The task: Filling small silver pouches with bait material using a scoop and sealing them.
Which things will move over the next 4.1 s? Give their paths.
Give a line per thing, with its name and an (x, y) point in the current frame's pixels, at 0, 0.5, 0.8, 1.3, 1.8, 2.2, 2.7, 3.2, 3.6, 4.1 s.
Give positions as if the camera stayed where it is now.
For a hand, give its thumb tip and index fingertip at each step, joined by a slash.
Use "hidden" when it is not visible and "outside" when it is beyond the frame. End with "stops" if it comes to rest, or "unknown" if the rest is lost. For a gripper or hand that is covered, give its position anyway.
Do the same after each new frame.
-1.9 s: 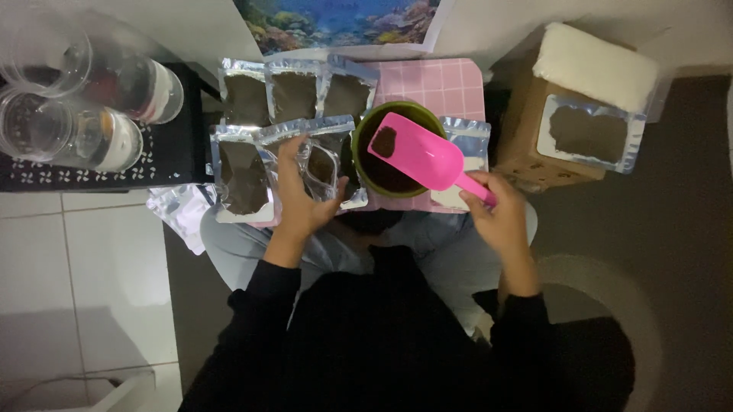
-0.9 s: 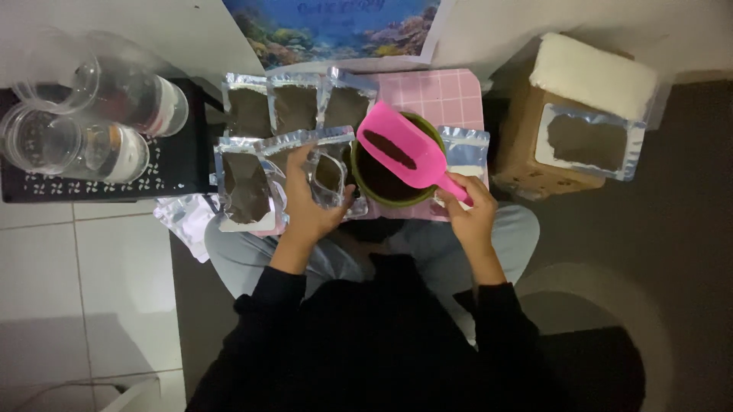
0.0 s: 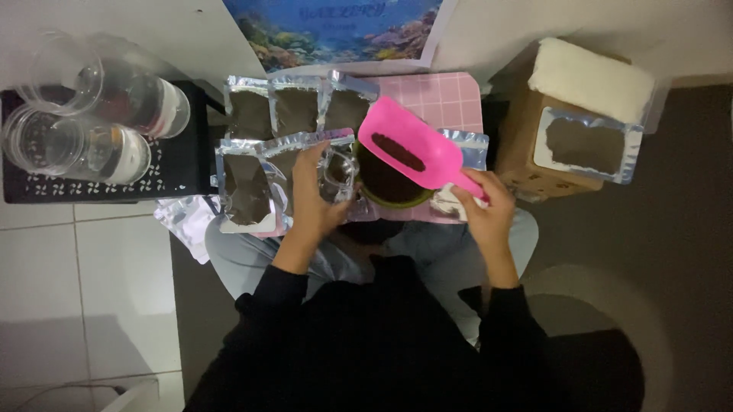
pink plastic scoop: (418, 148) (421, 168) stops
left hand: (361, 189)/(330, 143) (370, 192)/(351, 144) (365, 194)/(347, 140) (365, 193)/(346, 139) (363, 194)/(348, 139) stops
right hand: (451, 187)/(461, 171) (471, 190)/(479, 174) (474, 190)/(478, 175) (475, 190)/(476, 175) (475, 188)/(477, 175) (476, 190)/(480, 179) (481, 188)/(481, 175) (479, 188)/(480, 177) (483, 188)/(481, 178) (487, 183)/(480, 175)

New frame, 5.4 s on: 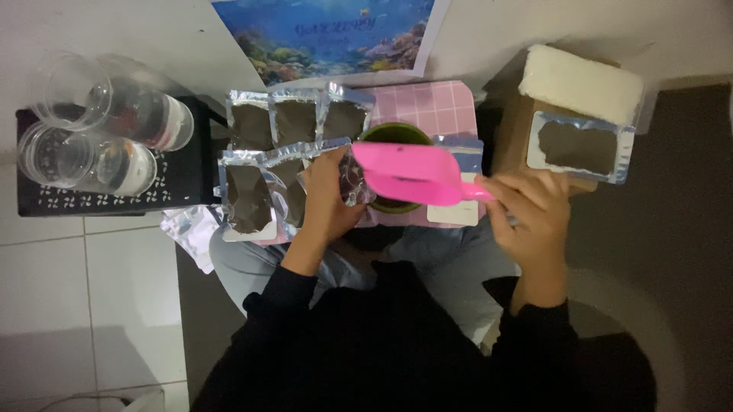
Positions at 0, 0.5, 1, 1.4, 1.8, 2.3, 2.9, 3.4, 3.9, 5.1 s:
pink plastic scoop: (417, 175) (414, 175) (412, 168) (407, 168) (407, 170) (446, 152) (419, 173) (415, 167) (421, 169) (405, 162)
silver zip pouch: (353, 182) (354, 183) (356, 183) (356, 184) (358, 185) (345, 173) (329, 183) stops
left hand: (372, 199)/(352, 148) (374, 194)/(353, 147) (370, 193)/(349, 144) (375, 193)/(347, 144) (376, 191)/(348, 146) (367, 187)/(332, 143) (356, 191)/(320, 153) (351, 191)/(318, 154) (354, 191)/(319, 153) (357, 192)/(322, 156)
right hand: (483, 189)/(481, 181) (482, 188)/(473, 185) (483, 181)/(471, 179) (483, 182)/(467, 184) (482, 182)/(466, 180) (500, 176)/(501, 159) (455, 187)/(450, 173) (446, 189)/(447, 173) (453, 194)/(455, 177) (439, 193)/(444, 177)

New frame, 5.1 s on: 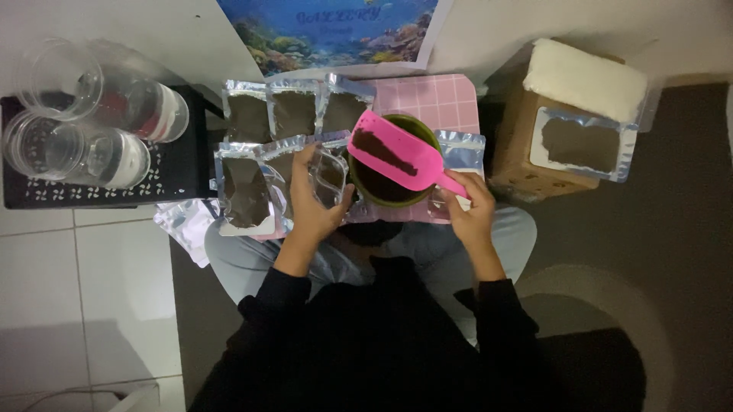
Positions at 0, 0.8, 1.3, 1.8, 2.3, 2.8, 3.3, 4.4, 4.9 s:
silver zip pouch: (328, 179) (327, 179) (326, 179) (325, 179) (325, 178) (326, 178) (327, 179) (346, 168) (344, 170)
left hand: (355, 186)/(319, 148) (355, 188)/(318, 151) (351, 187)/(312, 150) (350, 185)/(314, 149) (350, 187)/(313, 148) (350, 186)/(316, 154) (350, 186)/(317, 151) (359, 188)/(340, 131) (363, 187)/(343, 134)
right hand: (437, 188)/(443, 172) (434, 188)/(441, 172) (440, 186)/(446, 170) (438, 184)/(445, 167) (439, 184)/(447, 167) (438, 185)/(447, 168) (439, 186)/(447, 169) (470, 187)/(474, 173) (471, 189)/(468, 179)

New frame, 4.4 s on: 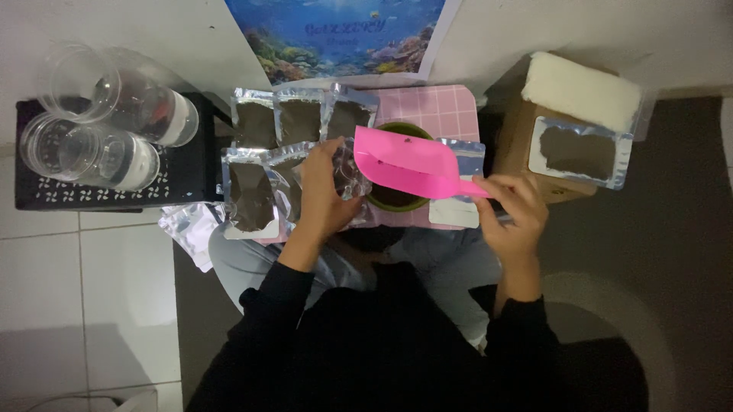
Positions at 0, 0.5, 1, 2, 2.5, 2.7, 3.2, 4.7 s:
silver zip pouch: (349, 174) (347, 175) (349, 175) (352, 176) (356, 176) (356, 175) (358, 175) (366, 172)
left hand: (362, 193)/(345, 138) (366, 192)/(347, 140) (369, 185)/(346, 136) (370, 189)/(350, 138) (372, 183)/(349, 139) (371, 185)/(349, 137) (372, 190)/(351, 141) (380, 185)/(357, 140)
right hand: (471, 192)/(475, 179) (472, 194)/(469, 184) (472, 195)/(469, 184) (472, 197)/(466, 186) (476, 192)/(469, 184) (477, 194)/(468, 182) (479, 190)/(467, 180) (486, 182)/(483, 176)

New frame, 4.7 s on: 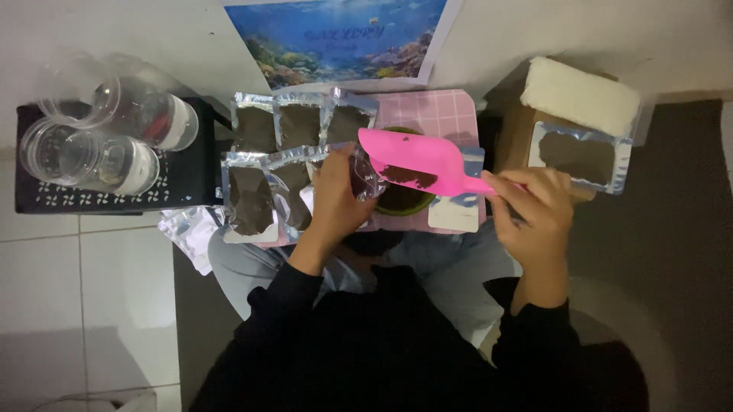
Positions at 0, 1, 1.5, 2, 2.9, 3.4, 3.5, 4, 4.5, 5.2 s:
pink plastic scoop: (421, 164) (433, 161) (453, 165) (416, 179) (416, 179) (416, 179) (416, 179) (416, 179) (413, 177) (432, 176)
silver zip pouch: (366, 176) (380, 175) (373, 170) (341, 168) (338, 164) (332, 171) (334, 171) (331, 178) (318, 181) (333, 182)
left hand: (380, 189)/(357, 144) (389, 193)/(372, 143) (389, 182)/(366, 148) (374, 171)/(324, 134) (301, 172)/(314, 167) (297, 173)/(307, 168) (298, 176)/(309, 170) (356, 192)/(292, 144) (339, 200)/(302, 147) (351, 186)/(320, 144)
right hand: (486, 186)/(482, 179) (502, 178)/(493, 174) (510, 194)/(504, 178) (428, 173)/(441, 142) (364, 165)/(358, 163) (346, 180)/(346, 191) (347, 180)/(347, 193) (353, 208)/(349, 197) (442, 198)/(443, 175) (459, 210)/(472, 193)

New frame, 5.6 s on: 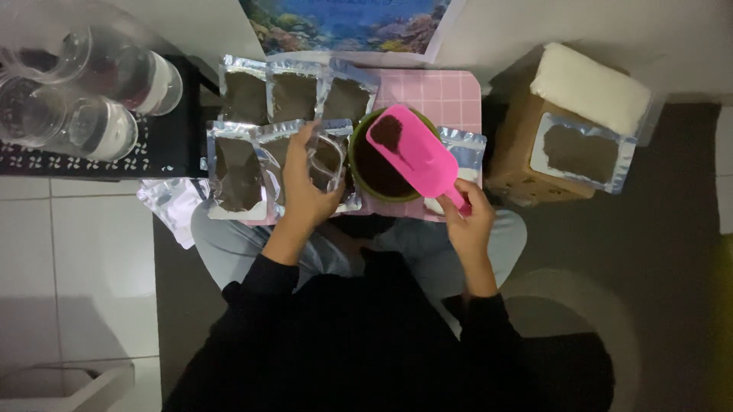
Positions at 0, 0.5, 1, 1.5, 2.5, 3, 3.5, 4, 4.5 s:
pink plastic scoop: (419, 157) (404, 147) (405, 148) (407, 149) (422, 157) stops
silver zip pouch: (324, 161) (323, 167) (324, 168) (327, 167) (349, 157) stops
left hand: (344, 172)/(320, 118) (343, 171)/(311, 124) (346, 173)/(314, 129) (350, 174)/(319, 124) (359, 181)/(349, 111) (355, 180)/(349, 112) (361, 178)/(349, 110) (363, 176)/(349, 110) (364, 173)/(349, 110)
right hand: (435, 195)/(449, 184) (428, 190)/(436, 171) (431, 190)/(440, 171) (431, 190)/(440, 172) (468, 188)/(473, 173) (473, 186)/(475, 172) (471, 188)/(473, 174) stops

